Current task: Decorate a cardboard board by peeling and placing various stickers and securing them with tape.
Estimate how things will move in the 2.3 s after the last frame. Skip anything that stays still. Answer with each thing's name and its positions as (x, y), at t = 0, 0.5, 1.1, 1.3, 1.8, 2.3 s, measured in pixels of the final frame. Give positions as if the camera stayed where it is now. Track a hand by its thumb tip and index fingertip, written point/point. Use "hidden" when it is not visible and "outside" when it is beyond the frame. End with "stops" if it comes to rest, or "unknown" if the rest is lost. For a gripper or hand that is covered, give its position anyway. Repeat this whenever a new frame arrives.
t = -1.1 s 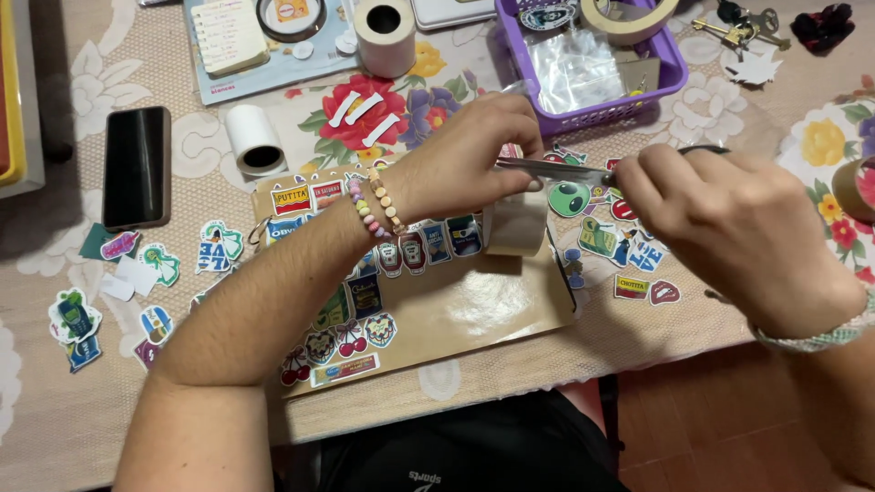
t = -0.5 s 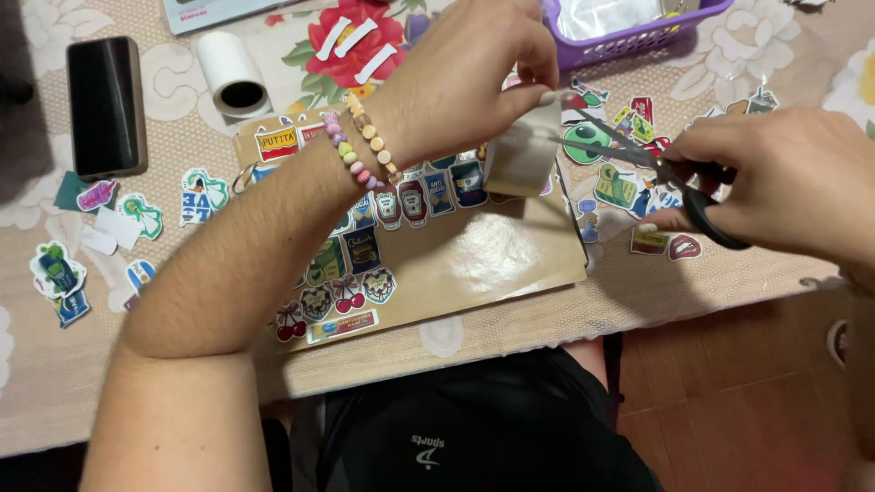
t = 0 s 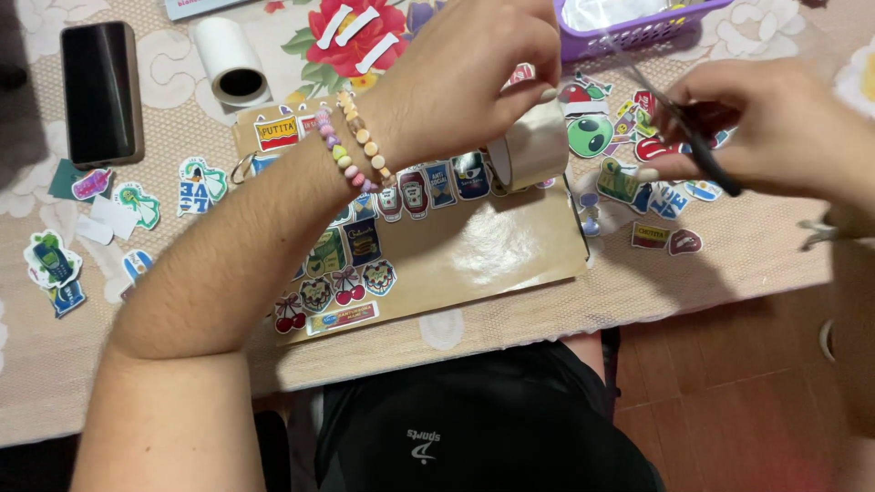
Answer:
black-handled scissors: (677, 120) (637, 90) (620, 94) (618, 95) (671, 119) (647, 159)
roll of clear packing tape: (528, 152) (522, 162) (515, 169) stops
left hand: (548, 85)/(546, 91) (545, 105)/(542, 105) (541, 109)/(533, 107) (537, 128)/(558, 47) (558, 102)/(547, 102) (555, 92)/(548, 95)
right hand: (652, 177)/(655, 119) (571, 114)/(605, 100) (567, 127)/(602, 115) (569, 117)/(598, 114) (606, 126)/(646, 101) (629, 208)/(643, 161)

